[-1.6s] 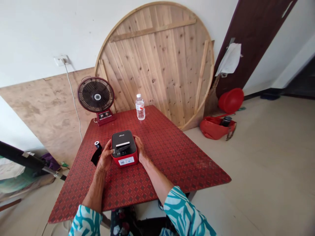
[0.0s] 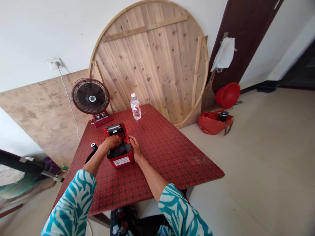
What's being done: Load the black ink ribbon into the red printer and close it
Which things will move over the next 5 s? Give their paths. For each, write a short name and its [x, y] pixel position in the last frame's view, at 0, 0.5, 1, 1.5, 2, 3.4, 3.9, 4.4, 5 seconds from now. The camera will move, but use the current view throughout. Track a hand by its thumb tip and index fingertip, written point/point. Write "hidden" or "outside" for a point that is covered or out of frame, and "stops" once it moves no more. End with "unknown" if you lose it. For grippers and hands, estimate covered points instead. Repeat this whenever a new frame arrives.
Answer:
black ink ribbon roll: [120, 145] [119, 145] [99, 137] [102, 143] stops
black ink ribbon roll: [94, 147] [94, 147] [94, 147] [94, 147] [91, 149] [111, 146] [110, 151] [113, 146] [120, 143]
left hand: [123, 142]/[121, 144] [120, 146]/[123, 145] [99, 137]/[98, 133] [103, 142]/[101, 138] [96, 149]/[96, 145] [109, 146]/[113, 139] [111, 146]/[115, 138] [115, 147]/[117, 140] [118, 145]/[121, 140]

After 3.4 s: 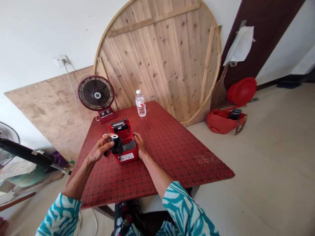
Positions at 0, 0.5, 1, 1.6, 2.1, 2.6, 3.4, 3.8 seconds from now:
black ink ribbon roll: [116, 141] [116, 145] [119, 142] [125, 139] [124, 140] [124, 142] [122, 143] [121, 145]
left hand: [114, 142]/[118, 135] [116, 142]/[120, 134] [120, 143]/[122, 136] [122, 141]/[126, 136] [123, 142]/[128, 140] [123, 145]/[126, 144] [125, 153]/[128, 153] [124, 155]/[128, 152]

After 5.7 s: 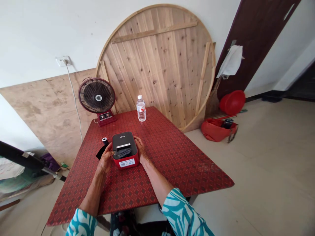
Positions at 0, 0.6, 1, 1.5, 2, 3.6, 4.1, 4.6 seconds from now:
black ink ribbon roll: [105, 142] [105, 142] [105, 142] [105, 142] hidden [106, 140] [125, 143] [126, 146]
black ink ribbon roll: hidden [124, 145] [125, 145] [124, 145] [124, 139] hidden [96, 148] [96, 148]
left hand: [115, 153]/[116, 142] [114, 152]/[114, 142] [124, 142]/[127, 140] [126, 147]/[127, 144] [122, 144]/[123, 137] [107, 140]/[106, 135] [125, 144]/[127, 142] [124, 146]/[125, 144]

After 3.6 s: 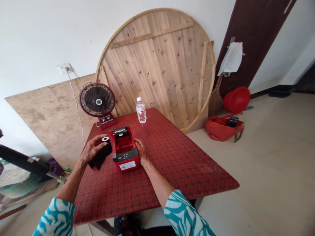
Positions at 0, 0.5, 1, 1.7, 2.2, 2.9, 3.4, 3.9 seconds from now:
black ink ribbon roll: [106, 144] [126, 146] [126, 148] [125, 148] [124, 150] hidden hidden hidden
left hand: [107, 143]/[107, 138] [126, 147]/[127, 144] [124, 149]/[126, 146] [126, 161]/[128, 159] [123, 163]/[126, 161] [113, 148]/[112, 143] [117, 151]/[114, 143] [116, 156]/[115, 144]
right hand: [135, 142]/[133, 140] [135, 142]/[132, 139] [135, 142]/[133, 139] [135, 142]/[133, 140] [130, 126]/[127, 130] [133, 141]/[131, 140] [134, 142]/[133, 137] [136, 143]/[134, 141]

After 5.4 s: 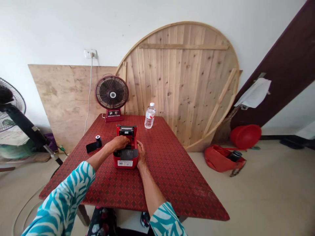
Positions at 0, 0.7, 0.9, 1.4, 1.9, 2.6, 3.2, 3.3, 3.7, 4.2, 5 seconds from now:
black ink ribbon roll: [126, 146] [128, 143] [114, 128] [111, 137] stops
black ink ribbon roll: [98, 140] [98, 140] [98, 140] [99, 141] [99, 141] [126, 142] [127, 145] [128, 145] [127, 144] [126, 145] hidden
left hand: [129, 145]/[130, 147] [127, 145]/[131, 141] [114, 131]/[116, 126] [111, 139]/[112, 136] [99, 142]/[99, 137] [125, 145]/[128, 141] [127, 144]/[128, 145] [126, 147]/[127, 146] [124, 151]/[126, 152] [122, 158]/[126, 156] [117, 144]/[116, 137]

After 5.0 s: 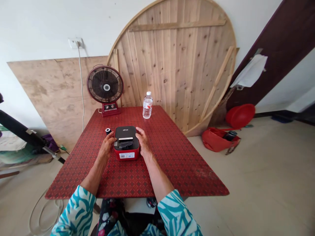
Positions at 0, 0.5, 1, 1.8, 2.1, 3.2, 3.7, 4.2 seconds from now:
black ink ribbon roll: [108, 132] [108, 132] [108, 132] [108, 132] [108, 132] [108, 132] [108, 130] [129, 135]
black ink ribbon roll: hidden hidden hidden [128, 138] [128, 135] [101, 140] stops

